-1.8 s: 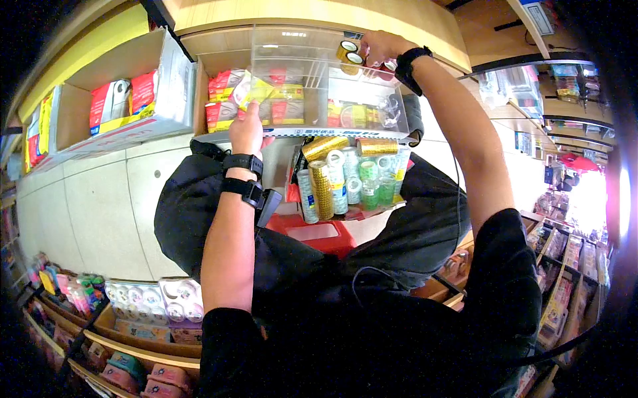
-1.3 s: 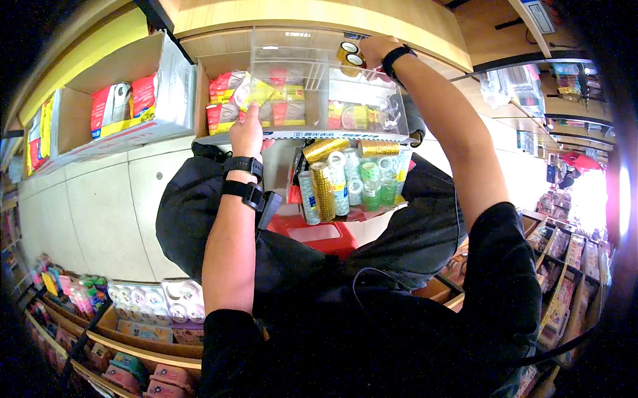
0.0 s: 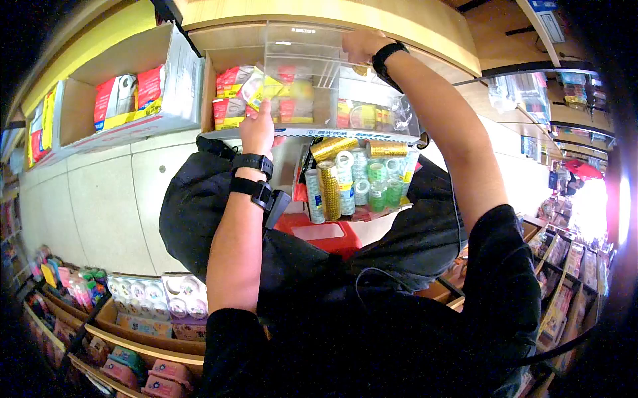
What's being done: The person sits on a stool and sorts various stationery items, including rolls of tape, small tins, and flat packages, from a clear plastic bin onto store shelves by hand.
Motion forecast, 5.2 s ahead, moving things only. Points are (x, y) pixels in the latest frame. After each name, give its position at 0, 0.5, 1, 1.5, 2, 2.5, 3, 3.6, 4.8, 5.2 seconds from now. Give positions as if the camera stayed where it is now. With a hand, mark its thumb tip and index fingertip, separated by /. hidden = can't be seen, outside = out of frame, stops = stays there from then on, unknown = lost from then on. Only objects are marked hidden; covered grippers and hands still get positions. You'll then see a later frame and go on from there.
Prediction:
clear acrylic display organizer: (339, 80) (339, 81) (341, 86) (348, 90) (349, 87) (349, 86) (348, 88) (341, 84) (342, 99) (342, 96)
bunch of short gold and red tape rolls: (367, 60) (371, 66) (385, 62) stops
gold tape stack: (387, 149) (387, 149) (387, 149) (387, 149) (386, 149) (396, 160) (429, 93) (351, 42) stops
right hand: (356, 52)/(353, 47) (365, 56)/(366, 55) (379, 82)/(380, 75) (404, 158)/(409, 150) (403, 152)/(403, 149) (415, 161)/(418, 168) (454, 100)/(452, 96) (363, 36)/(364, 30) (341, 180)/(342, 164) (329, 173)/(331, 163)

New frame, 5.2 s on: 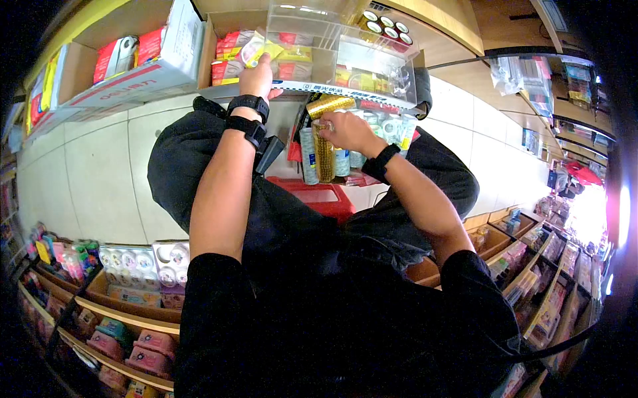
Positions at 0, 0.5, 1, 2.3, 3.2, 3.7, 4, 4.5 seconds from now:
clear acrylic display organizer: (339, 54) (339, 53) (342, 50) (344, 44) (345, 42) (346, 47) stops
gold tape stack: (330, 105) (330, 105) (327, 105) (361, 116) (364, 18) stops
right hand: (324, 129)/(326, 120) (342, 115)/(354, 100) (344, 99)/(345, 100) (391, 112)/(395, 118) (372, 10)/(376, 6) (406, 16)/(407, 19) (427, 69)/(427, 76) (405, 120)/(404, 117)

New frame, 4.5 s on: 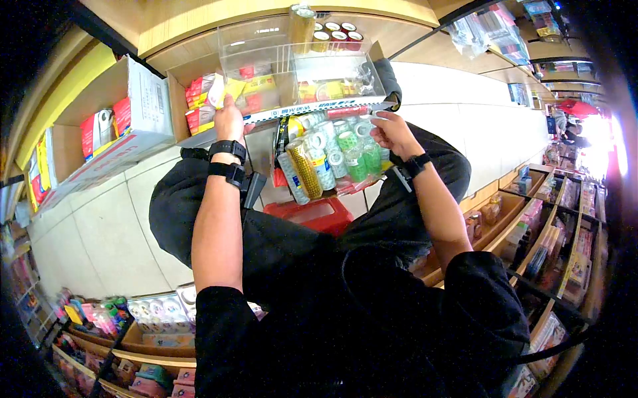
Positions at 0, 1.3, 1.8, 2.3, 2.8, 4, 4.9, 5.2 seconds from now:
gold tape stack: (304, 30) (304, 30) (304, 30) (304, 30) hidden (300, 27) (249, 30) (253, 29)
red tape stack: hidden (352, 116) (363, 65) (230, 19) (231, 25) (237, 22) stops
right hand: (372, 118)/(373, 115) (377, 110)/(372, 110) (401, 64)/(399, 62) (274, 10)/(275, 4) (270, 15)/(275, 3) (297, 18)/outside (245, 22)/(248, 1) (247, 19)/(258, 2)

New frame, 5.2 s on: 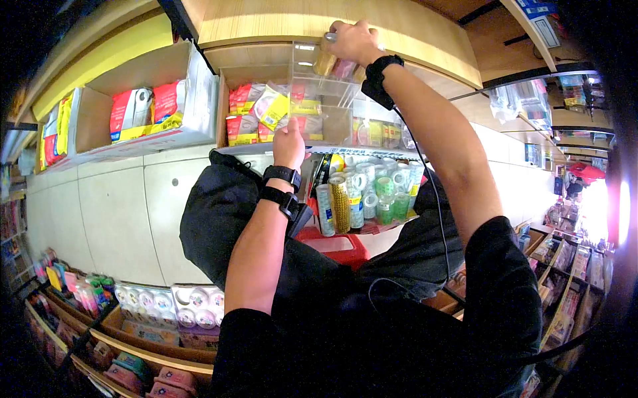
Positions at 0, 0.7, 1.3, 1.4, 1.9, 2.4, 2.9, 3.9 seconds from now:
gold tape stack: (360, 75) (369, 63) (374, 77) stops
gold tape stack: (325, 56) (329, 54) (329, 54) (329, 54) (329, 54) (329, 54) (328, 55) (359, 63)
red tape stack: (344, 68) (344, 68) (344, 68) (344, 68) (353, 56) (372, 62) (376, 69) (376, 69)
right hand: (325, 45)/(337, 29) (370, 54)/(376, 40) (377, 69)/(386, 51) (376, 70)/(385, 52) (351, 50)/(353, 28) (372, 55)/(381, 40) (328, 47)/(333, 27) (378, 71)/(390, 57)

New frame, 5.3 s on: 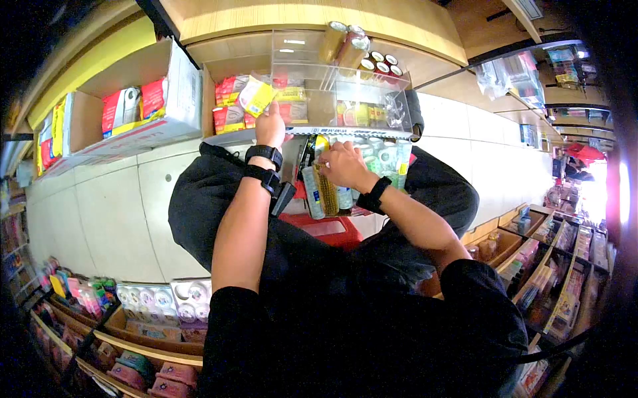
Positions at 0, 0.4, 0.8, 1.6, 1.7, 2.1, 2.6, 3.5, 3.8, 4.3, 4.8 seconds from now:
clear acrylic display organizer: (337, 87) (337, 84) (337, 86) (335, 84) (336, 83) (337, 84) (340, 87) (344, 96) (345, 100) (347, 76) (344, 68)
bunch of short gold and red tape rolls: (381, 66) (381, 66) (381, 66) (381, 66) (381, 66) (381, 66) (381, 66) (413, 67) (422, 69) (440, 43) (428, 33)
gold tape stack: (353, 55) (353, 55) (353, 55) (353, 55) (353, 55) (353, 55) (353, 55) (363, 58) (367, 59) (367, 28) (358, 21)
gold tape stack: (332, 42) (332, 42) (332, 42) (332, 42) (332, 42) (332, 42) (332, 42) (348, 43) (351, 42) (347, 7) (338, 2)
red tape stack: (348, 43) (348, 43) (348, 43) (348, 43) (348, 43) (348, 43) (348, 43) (386, 39) (394, 39) (404, 6) outside
long gold tape stack: (327, 190) (329, 192) (348, 113) (315, 35) (316, 35) (317, 34) (317, 34) (319, 35) (317, 33) outside outside
left hand: (273, 99)/(285, 109) (274, 98)/(285, 110) (275, 97)/(286, 112) (275, 98)/(287, 113) (276, 98)/(288, 113) (278, 100)/(288, 108) (276, 100)/(287, 109) (286, 102)/(285, 105) (277, 112)/(280, 113) (267, 97)/(271, 96) (264, 87)/(267, 87)
right hand: (324, 165)/(326, 160) (336, 184)/(333, 175) (377, 94)/(375, 87) (323, 20)/(327, 12) (322, 20)/(327, 12) (331, 13)/(340, 1) (408, 112)/(409, 103) (404, 118)/(405, 114) (409, 124)/(409, 118) (421, 104)/(419, 97) (417, 93)/(415, 86)

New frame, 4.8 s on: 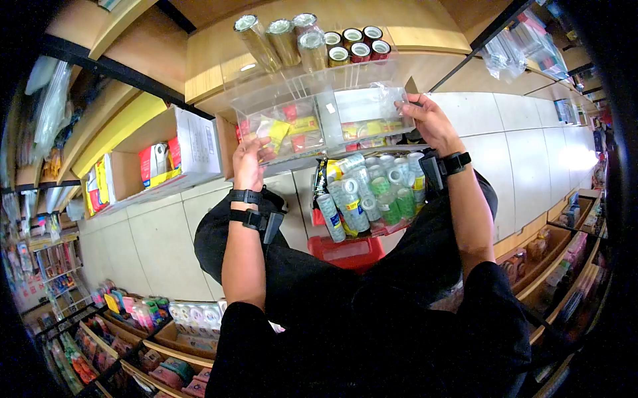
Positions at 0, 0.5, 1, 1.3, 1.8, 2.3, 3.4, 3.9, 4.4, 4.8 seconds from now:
gold tape stack: (313, 53) (312, 58) hidden hidden hidden hidden hidden hidden (310, 40) hidden
gold tape stack: (285, 43) (287, 61) hidden hidden hidden hidden hidden hidden (283, 33) hidden
long gold tape stack: (259, 44) (268, 64) hidden hidden hidden hidden hidden hidden (257, 34) hidden
left hand: (255, 135)/(259, 133) (253, 126)/(257, 125) (235, 117)/(257, 122) (233, 117)/(255, 121) (235, 114)/(253, 119) (236, 116)/(252, 121) (235, 116)/(253, 121) (236, 117)/(247, 117) (236, 117)/(248, 116) (235, 115)/(252, 120)
right hand: (405, 104)/(404, 95) (399, 97)/(396, 90) (404, 84)/(396, 82) (429, 92)/(430, 81) (411, 174)/(405, 156) (409, 181)/(387, 169) (416, 170)/(406, 155) (411, 176)/(402, 162) (413, 175)/(407, 156) (428, 178)/(430, 164)

